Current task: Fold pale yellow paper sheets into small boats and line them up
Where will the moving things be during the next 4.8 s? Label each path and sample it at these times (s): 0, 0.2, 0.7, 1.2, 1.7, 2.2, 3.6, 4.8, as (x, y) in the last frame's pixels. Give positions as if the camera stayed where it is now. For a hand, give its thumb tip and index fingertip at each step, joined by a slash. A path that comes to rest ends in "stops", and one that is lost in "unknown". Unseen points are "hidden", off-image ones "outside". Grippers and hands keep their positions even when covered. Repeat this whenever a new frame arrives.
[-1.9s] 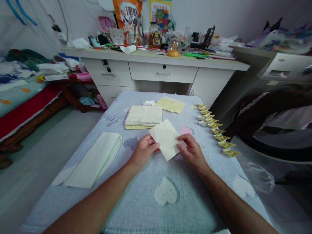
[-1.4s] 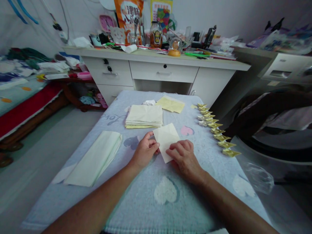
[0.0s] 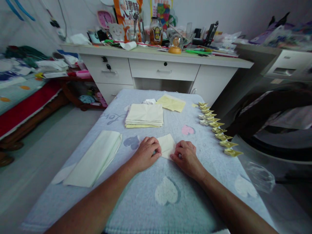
pale yellow paper sheet: (166, 146) (166, 146) (166, 146) (166, 146) (165, 144) (167, 147) (168, 142) (163, 156)
left hand: (160, 154)/(160, 154) (159, 156)/(160, 155) (159, 153)/(160, 154) (159, 153)/(160, 153) (159, 153)/(160, 153) (159, 153)/(160, 153) (162, 151)/(153, 128) (158, 150)/(161, 138)
right hand: (172, 155)/(176, 159) (172, 155)/(176, 159) (173, 154)/(176, 157) (173, 154)/(174, 152) (167, 165)/(161, 157) (178, 177)/(172, 162) (170, 145)/(168, 142) (169, 146)/(167, 142)

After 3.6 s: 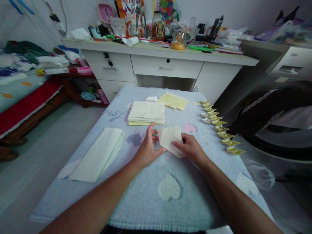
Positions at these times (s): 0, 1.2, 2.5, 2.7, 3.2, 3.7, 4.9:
pale yellow paper sheet: (171, 140) (166, 154) (163, 157) (163, 157) (163, 157) (164, 159) (169, 155)
left hand: (165, 149)/(156, 125) (160, 148)/(163, 136) (160, 147)/(164, 144) (160, 147)/(164, 144) (162, 148)/(165, 147) (164, 151)/(165, 150) (162, 152)/(165, 150)
right hand: (173, 143)/(171, 140) (172, 144)/(170, 140) (173, 151)/(167, 151) (173, 152)/(167, 152) (172, 153)/(167, 153) (174, 159)/(166, 152) (191, 158)/(187, 159)

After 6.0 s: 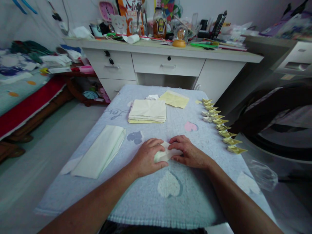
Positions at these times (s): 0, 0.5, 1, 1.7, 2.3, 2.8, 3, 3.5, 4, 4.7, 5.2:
left hand: (166, 165)/(165, 153) (166, 160)/(165, 153) (164, 157)/(164, 152) (161, 156)/(162, 157) (162, 153)/(158, 156) (161, 154)/(154, 157) (160, 154)/(154, 155) (156, 155)/(168, 155) (157, 154)/(167, 154) (159, 155)/(162, 143) (154, 156)/(161, 143)
right hand: (173, 159)/(168, 151) (173, 159)/(168, 150) (173, 158)/(169, 150) (175, 154)/(174, 155) (171, 151)/(174, 151) (171, 151)/(175, 150) (172, 150)/(176, 150) (179, 147)/(183, 149) (170, 154)/(169, 155) (163, 154)/(169, 152) (175, 152)/(181, 142)

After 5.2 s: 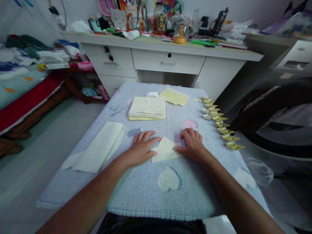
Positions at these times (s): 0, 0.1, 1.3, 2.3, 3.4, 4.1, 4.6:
pale yellow paper sheet: (166, 150) (166, 150) (167, 140) (170, 136) (167, 139) stops
left hand: (154, 152)/(161, 140) (153, 152)/(161, 140) (164, 144)/(165, 139) (165, 148)/(166, 134) (157, 144)/(161, 144) stops
right hand: (174, 148)/(180, 139) (176, 148)/(182, 139) (175, 140)/(177, 132) (178, 141)/(175, 139) (180, 145)/(174, 144) (179, 143)/(174, 144) (179, 147)/(172, 144)

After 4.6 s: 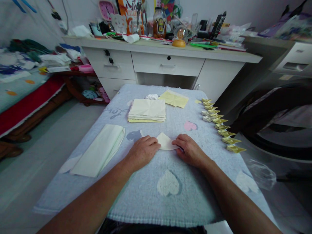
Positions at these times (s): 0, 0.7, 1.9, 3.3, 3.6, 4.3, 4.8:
left hand: (157, 149)/(160, 150) (155, 143)/(153, 146) (153, 142)/(150, 143) (158, 150)/(165, 147) (156, 153)/(162, 148) (137, 155)/(148, 148) (152, 154)/(157, 149)
right hand: (179, 149)/(172, 146) (174, 141)/(174, 144) (174, 140)/(177, 144) (175, 151)/(164, 148) (172, 150)/(163, 148) (167, 152)/(163, 149) (161, 159)/(158, 147)

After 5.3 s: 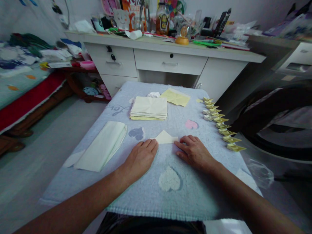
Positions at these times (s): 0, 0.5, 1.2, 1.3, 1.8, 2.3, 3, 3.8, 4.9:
pale yellow paper sheet: (165, 138) (168, 137) (169, 134) (169, 133) (170, 133) (172, 135) (170, 139) (171, 143) (169, 143)
left hand: (151, 151)/(158, 146) (161, 146)/(162, 142) (163, 138)/(164, 136) (162, 137)/(164, 136) (160, 137)/(164, 136) (164, 143)/(167, 124) (164, 142)/(167, 125) (166, 133)/(167, 136) (165, 133)/(166, 137)
right hand: (177, 153)/(174, 145) (180, 140)/(178, 141) (175, 139)/(175, 129) (176, 136)/(179, 128) (166, 139)/(172, 136) (172, 141)/(172, 134) (173, 142)/(171, 135) (168, 138)/(166, 135) (174, 138)/(170, 136)

